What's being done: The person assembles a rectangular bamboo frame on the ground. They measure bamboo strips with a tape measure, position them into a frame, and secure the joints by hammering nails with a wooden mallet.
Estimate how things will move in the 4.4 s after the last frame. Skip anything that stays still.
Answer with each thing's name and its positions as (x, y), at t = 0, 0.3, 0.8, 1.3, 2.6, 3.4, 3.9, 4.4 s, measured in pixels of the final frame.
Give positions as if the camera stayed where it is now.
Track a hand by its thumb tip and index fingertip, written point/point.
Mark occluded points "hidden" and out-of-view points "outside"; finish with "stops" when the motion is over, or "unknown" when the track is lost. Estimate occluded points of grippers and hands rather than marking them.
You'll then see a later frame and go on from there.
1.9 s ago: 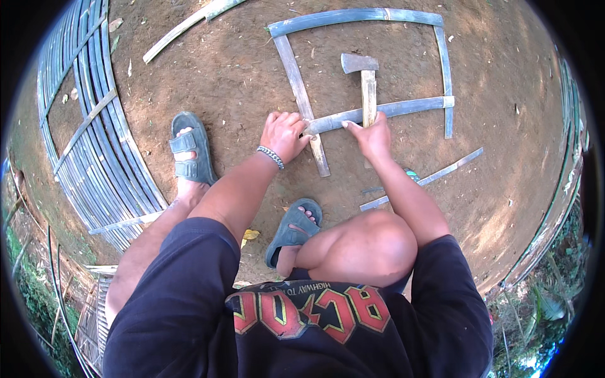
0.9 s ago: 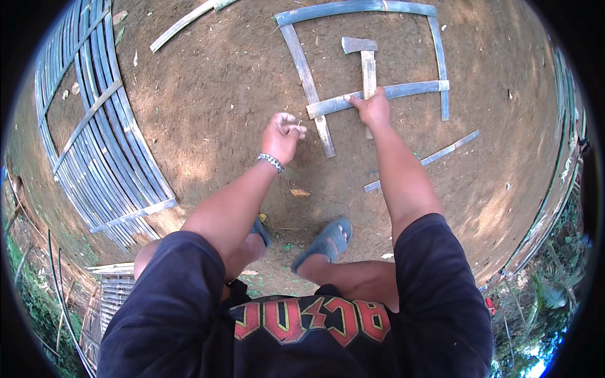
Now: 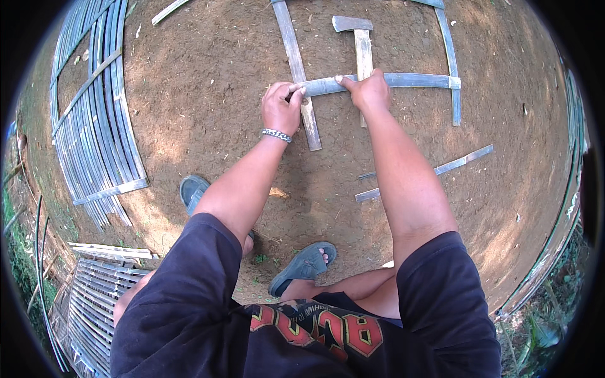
hatchet with wooden handle: (363, 51) (363, 51) (363, 50) (364, 49) (324, 107) (331, 108) (341, 50) (340, 56)
right hand: (341, 81)/(371, 79) (341, 81)/(371, 78) (342, 81)/(372, 78) (344, 82)/(372, 80) (336, 145)/(341, 120) (337, 145)/(342, 121) (325, 86)/(350, 67) (329, 94)/(348, 73)

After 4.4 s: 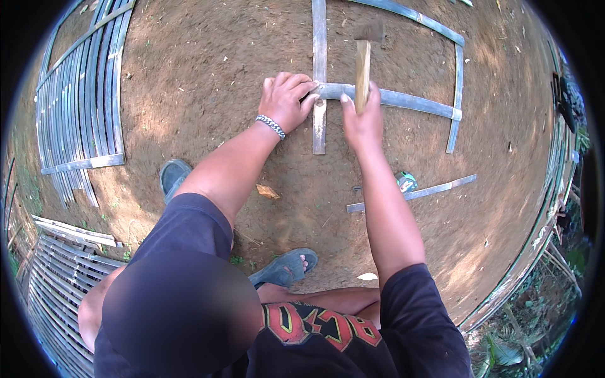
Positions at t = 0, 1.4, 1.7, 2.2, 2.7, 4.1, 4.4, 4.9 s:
hatchet with wooden handle: (363, 66) (363, 108) (355, 110) (359, 114) (359, 105) (350, 182) (338, 181) (370, 181)
left hand: (314, 97)/(312, 85) (315, 98)/(314, 85) (315, 98)/(313, 85) (315, 97)/(314, 85) (316, 95)/(313, 84) (79, 65)/(96, 42) (68, 152)/(68, 126) (218, 72)/(225, 61)
right hand: (344, 101)/(365, 84) (345, 154)/(360, 128) (346, 150)/(360, 127) (342, 149)/(355, 130) (343, 145)/(355, 131) (356, 216)/(361, 200) (345, 218)/(334, 214) (371, 225)/(382, 208)

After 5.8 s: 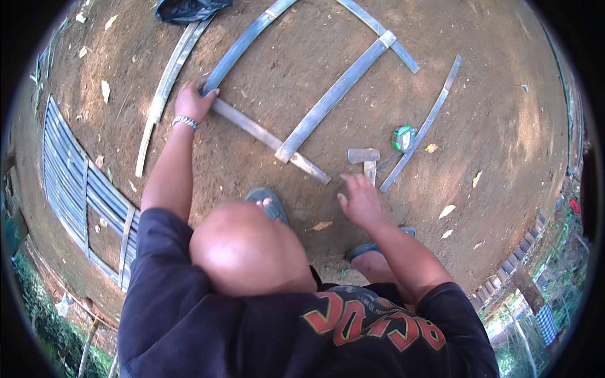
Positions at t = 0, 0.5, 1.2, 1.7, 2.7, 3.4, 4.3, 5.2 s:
rectangular bamboo frame: (312, 83) (312, 83) (305, 82) (301, 88) (305, 83) (297, 86) stops
thin gray bamboo strip: (427, 125) (427, 125) (427, 125) (427, 125) (427, 125) (428, 114) (299, 90) (303, 91)
left hand: (214, 90)/(201, 81) (205, 87)/(201, 99) (204, 109)/(200, 101) (193, 107)/(196, 102) (195, 113)/(194, 109) (190, 121)/(187, 118) (217, 114)/(189, 95) (242, 154)/(241, 145)
right hand: (340, 197)/(345, 175) (323, 186)/(325, 173) (304, 173)/(310, 155) (291, 167)/(291, 162) (325, 157)/(332, 151) (395, 159)/(407, 156) (391, 147)/(395, 139) (394, 49)/(387, 15)

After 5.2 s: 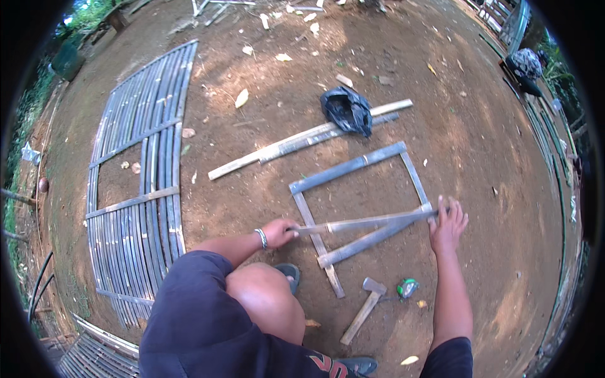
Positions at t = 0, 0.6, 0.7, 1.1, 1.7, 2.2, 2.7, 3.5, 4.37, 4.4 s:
thin gray bamboo strip: (366, 223) (364, 178) (364, 180) (354, 183) (355, 183) (352, 183) (354, 182) (358, 176) stops
left hand: (296, 235)/(298, 229) (307, 202)/(307, 190) (303, 206)/(305, 192) (290, 210)/(287, 198) (290, 211)/(286, 201) (291, 211)/(286, 201) (293, 209)/(286, 202) (302, 202)/(293, 195) stops
right hand: (433, 224)/(441, 199) (363, 287)/(382, 269) (355, 291)/(371, 272) (353, 288)/(368, 269) (349, 290)/(360, 272) (346, 289)/(356, 271) (344, 289)/(354, 271) (345, 291)/(355, 273) (340, 291)/(350, 273) (340, 291)/(350, 273)

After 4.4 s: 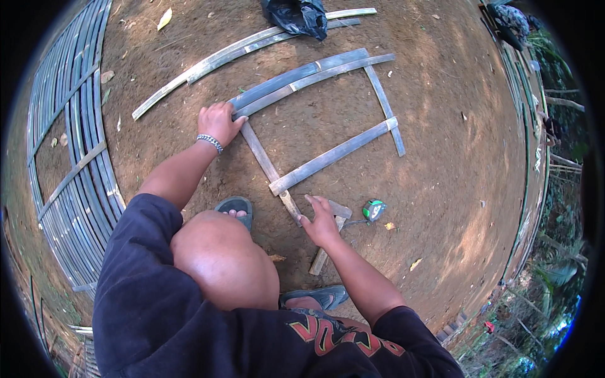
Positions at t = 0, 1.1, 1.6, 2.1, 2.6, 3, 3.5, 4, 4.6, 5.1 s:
mottled green bamboo strip: (269, 41) (269, 41) (280, 37) (328, 95) (365, 157) (362, 155) (342, 116) (324, 91) (316, 87) (314, 88)
long bamboo strip with pale underside: (249, 41) (249, 41) (255, 45) (298, 106) (341, 151) (321, 128) (240, 71) (241, 89) (250, 77) (252, 76)
left hand: (243, 119)/(231, 115) (211, 73)/(204, 58) (218, 76)/(215, 67) (250, 165)/(250, 155) (266, 197)/(272, 186) (263, 179)/(268, 165) (220, 125)/(214, 124) (235, 133)/(224, 129) stops
right hand: (300, 218)/(309, 196) (301, 225)/(310, 205) (301, 222)/(309, 202) (297, 203)/(306, 186) (313, 171)/(316, 172) (319, 164)/(322, 164) (321, 119)/(324, 123) (304, 99)/(308, 102) (298, 96)/(301, 99) (300, 113)/(311, 107)

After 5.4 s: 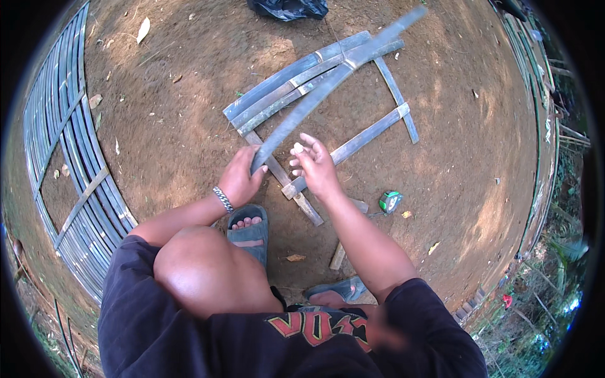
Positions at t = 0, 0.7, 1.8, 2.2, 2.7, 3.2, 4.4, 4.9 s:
long bamboo strip with pale underside: (304, 109) (324, 117) (339, 88) (339, 84) (343, 81) (339, 81) (344, 79) (343, 78)
left hand: (263, 168)/(256, 146) (257, 168)/(258, 148) (246, 149)/(238, 149) (245, 141)/(243, 141) (246, 138)/(242, 137) (248, 140)/(243, 136) (242, 141)/(234, 139) (216, 120)/(211, 119)
right hand: (295, 148)/(303, 136) (318, 120)/(321, 119) (334, 95)/(355, 90) (318, 100)/(341, 91) (304, 124)/(326, 105) (304, 177)/(319, 155) (310, 212)/(322, 184) (309, 220)/(321, 192)

